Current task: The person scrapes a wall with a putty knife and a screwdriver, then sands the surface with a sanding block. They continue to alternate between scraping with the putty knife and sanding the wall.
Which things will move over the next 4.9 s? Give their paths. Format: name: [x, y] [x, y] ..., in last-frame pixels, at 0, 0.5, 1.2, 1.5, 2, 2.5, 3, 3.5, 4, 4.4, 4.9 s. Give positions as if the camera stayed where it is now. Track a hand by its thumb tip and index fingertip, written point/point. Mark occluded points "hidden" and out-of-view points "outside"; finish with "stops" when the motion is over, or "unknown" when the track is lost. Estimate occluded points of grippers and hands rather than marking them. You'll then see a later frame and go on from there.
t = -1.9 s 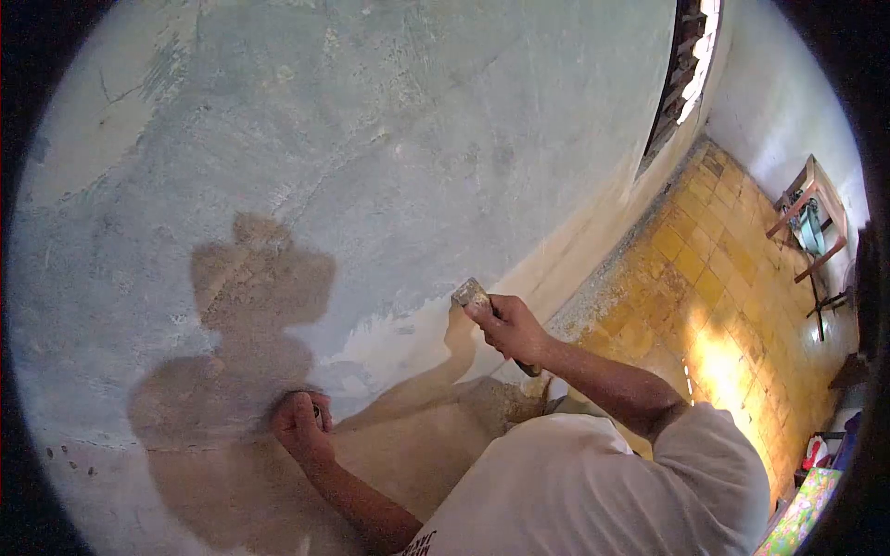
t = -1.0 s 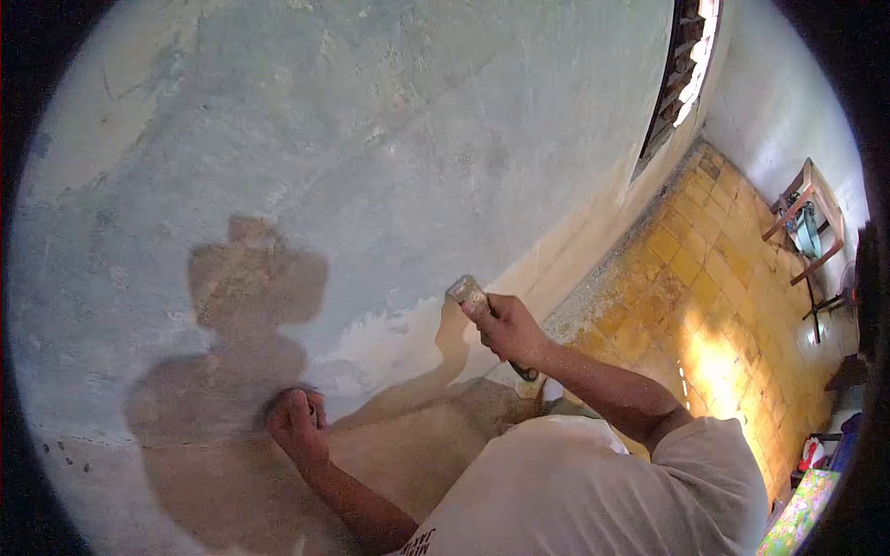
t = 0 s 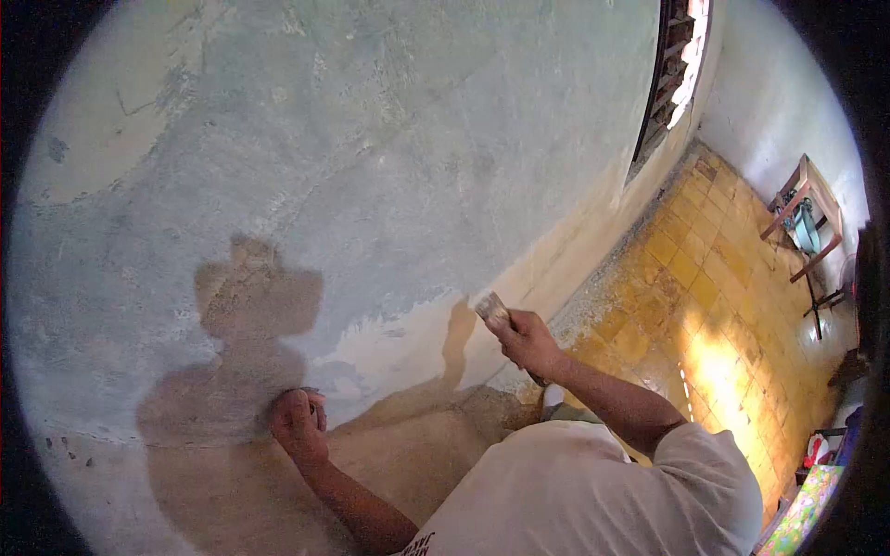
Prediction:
putty knife with black and yellow handle: [512, 338] [503, 346] [568, 420] [570, 412] [588, 378] [614, 349] [600, 314] [495, 307] [489, 309] [500, 311] [488, 307]
rolled sandpaper: [311, 410] [311, 409] [362, 409] [495, 434] [546, 424] [557, 429] [264, 461] [255, 438] stops
left hand: [292, 391]/[312, 404] [290, 390]/[313, 405] [338, 389]/[375, 408] [486, 406]/[503, 422] [551, 396]/[555, 399] [559, 406]/[565, 409] [240, 428]/[255, 449] [235, 405]/[252, 430] stops
right hand: [491, 321]/[503, 339] [477, 325]/[490, 343] [561, 416]/[561, 411] [584, 435]/[564, 412] [617, 381]/[599, 366] [639, 318]/[630, 324] [639, 301]/[616, 293] [500, 316]/[493, 310] [503, 322]/[504, 311] [516, 319]/[513, 313] [495, 306]/[497, 306]

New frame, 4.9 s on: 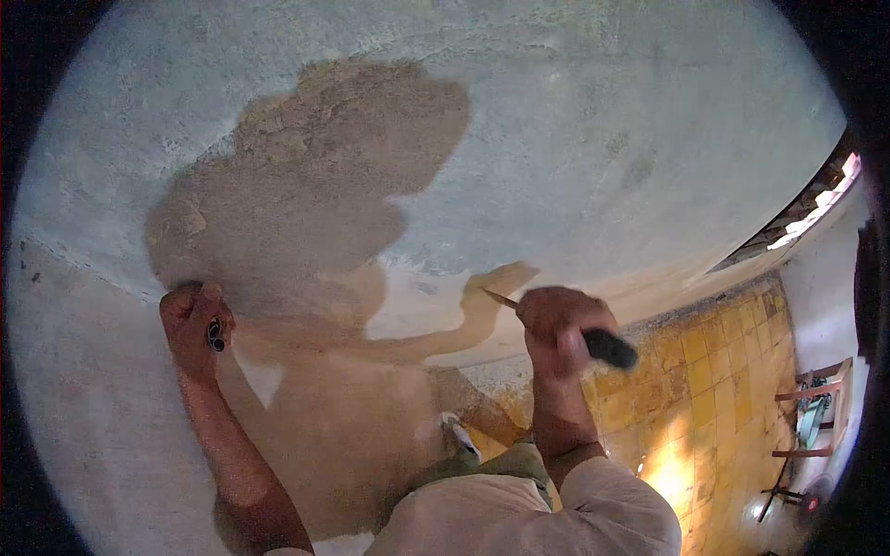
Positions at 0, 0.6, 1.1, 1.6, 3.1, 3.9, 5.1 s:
putty knife with black and yellow handle: [555, 327] [565, 343] [558, 342] [559, 341] [525, 340] [575, 474] [527, 337]
rolled sandpaper: [216, 329] [214, 330] [214, 331] [212, 331] [218, 321] [255, 326] [242, 331]
left hand: [210, 280]/[217, 320] [211, 281]/[216, 321] [210, 281]/[214, 320] [207, 279]/[214, 320] [212, 275]/[219, 312] [244, 278]/[257, 314] [228, 280]/[240, 321]
right hand: [565, 331]/[562, 329] [568, 354]/[569, 348] [571, 364]/[568, 355] [568, 339]/[565, 338] [511, 360]/[507, 349] [572, 497]/[565, 472] [511, 322]/[514, 332]

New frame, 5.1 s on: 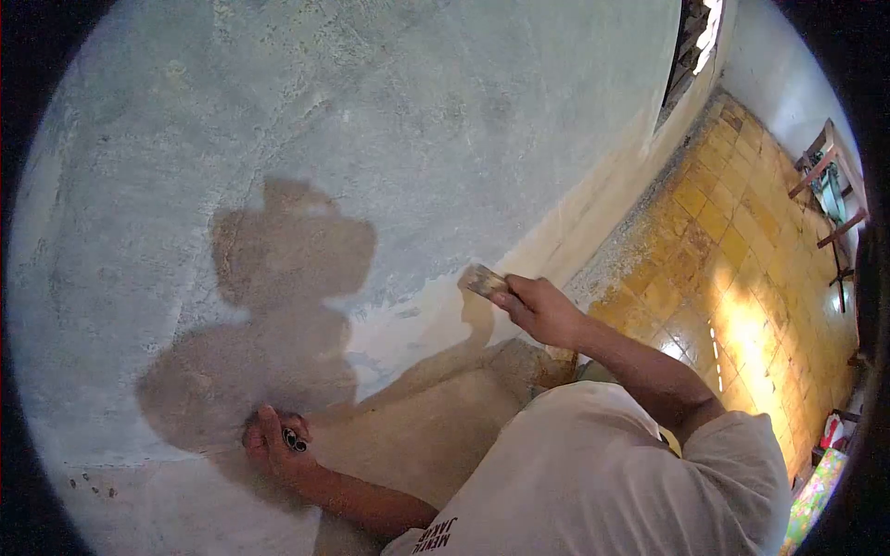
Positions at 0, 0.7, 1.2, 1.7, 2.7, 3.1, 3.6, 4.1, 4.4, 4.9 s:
putty knife with black and yellow handle: [517, 300] [526, 297] [534, 294] [516, 294] [460, 315] [492, 302] [501, 301] [512, 297] [500, 305] [496, 306]
right hand: [494, 298]/[505, 302] [502, 292]/[514, 300] [502, 287]/[519, 297] [490, 291]/[504, 296] [443, 310]/[462, 311] [465, 297]/[487, 302] [478, 295]/[498, 305] [494, 294]/[511, 305] [479, 295]/[498, 305] [471, 297]/[486, 309]

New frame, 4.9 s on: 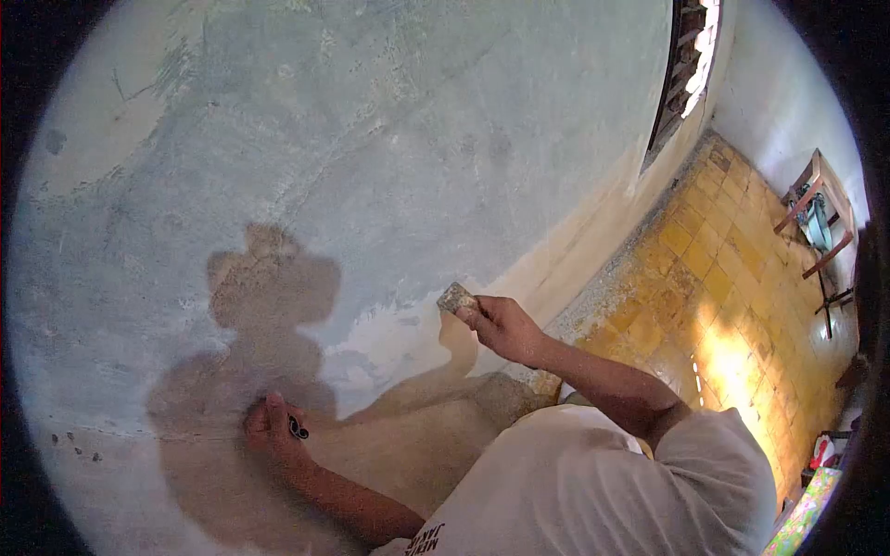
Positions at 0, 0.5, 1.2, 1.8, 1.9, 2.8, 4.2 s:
putty knife with black and yellow handle: [485, 320] [475, 318] [511, 327] [470, 319] [473, 322] [486, 321] [485, 324]
right hand: [464, 309]/[476, 323] [454, 313]/[470, 323] [481, 315]/[496, 325] [446, 309]/[464, 317] [456, 316]/[473, 326] [461, 310]/[477, 318] [465, 313]/[483, 325]

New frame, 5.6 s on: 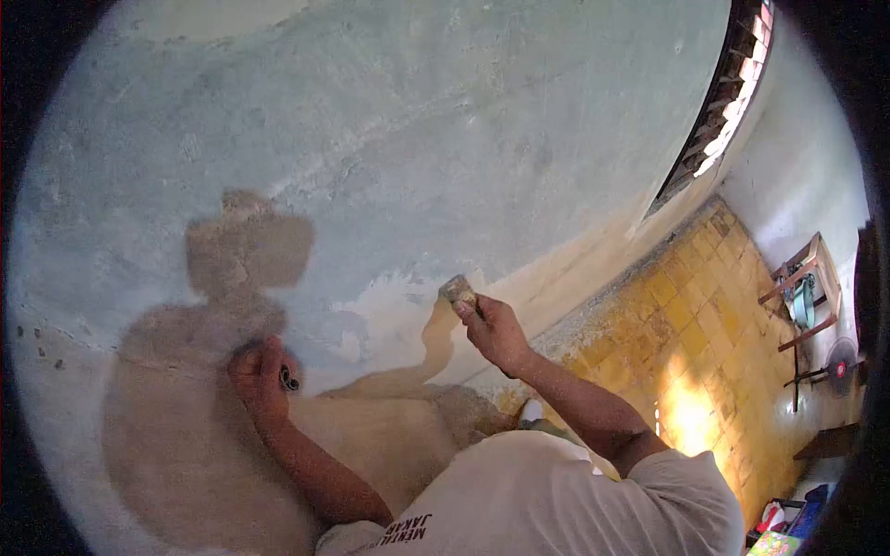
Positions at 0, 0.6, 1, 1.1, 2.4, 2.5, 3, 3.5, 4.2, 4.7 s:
putty knife with black and yellow handle: [481, 320] [499, 339] [496, 335] [479, 320] [489, 325] [472, 317] [485, 313] [502, 323] [519, 403] [528, 349]
rolled sandpaper: [286, 375] [288, 376] [289, 375] [288, 375] [290, 376] [290, 376] [289, 378] [291, 377] [409, 396] [555, 353]
left hand: [270, 333]/[278, 364] [275, 338]/[282, 366] [274, 337]/[283, 364] [274, 337]/[283, 365] [275, 339]/[284, 364] [278, 339]/[287, 365] [275, 340]/[288, 365] [279, 341]/[289, 369] [427, 384]/[424, 373] [543, 344]/[541, 342]
right hand: [461, 307]/[473, 323] [471, 319]/[485, 334] [467, 313]/[479, 330] [458, 305]/[471, 321] [463, 315]/[478, 327] [447, 302]/[461, 314] [462, 306]/[477, 322] [476, 314]/[488, 329] [510, 391]/[513, 403] [562, 368]/[539, 336]

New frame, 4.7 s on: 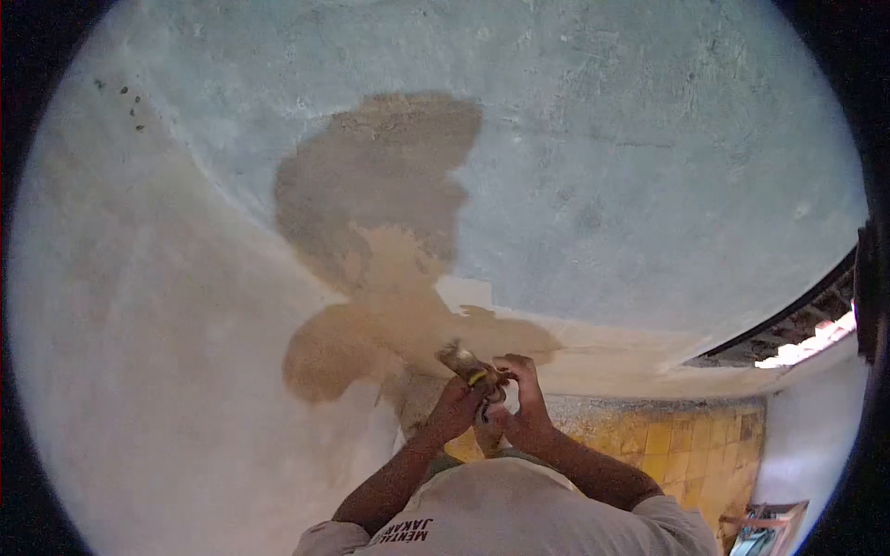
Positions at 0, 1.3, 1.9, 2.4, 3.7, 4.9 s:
putty knife with black and yellow handle: [476, 374] [467, 352] [465, 325] [461, 332] [458, 332] [445, 307]
rolled sandpaper: [494, 396] [660, 255] stops
left hand: [494, 382]/[496, 381] [456, 329]/[473, 337] [453, 300]/[472, 322] [447, 301]/[466, 322] [442, 299]/[463, 322] [430, 282]/[455, 305]
right hand: [482, 409]/[490, 370] [674, 284]/[688, 232] stops

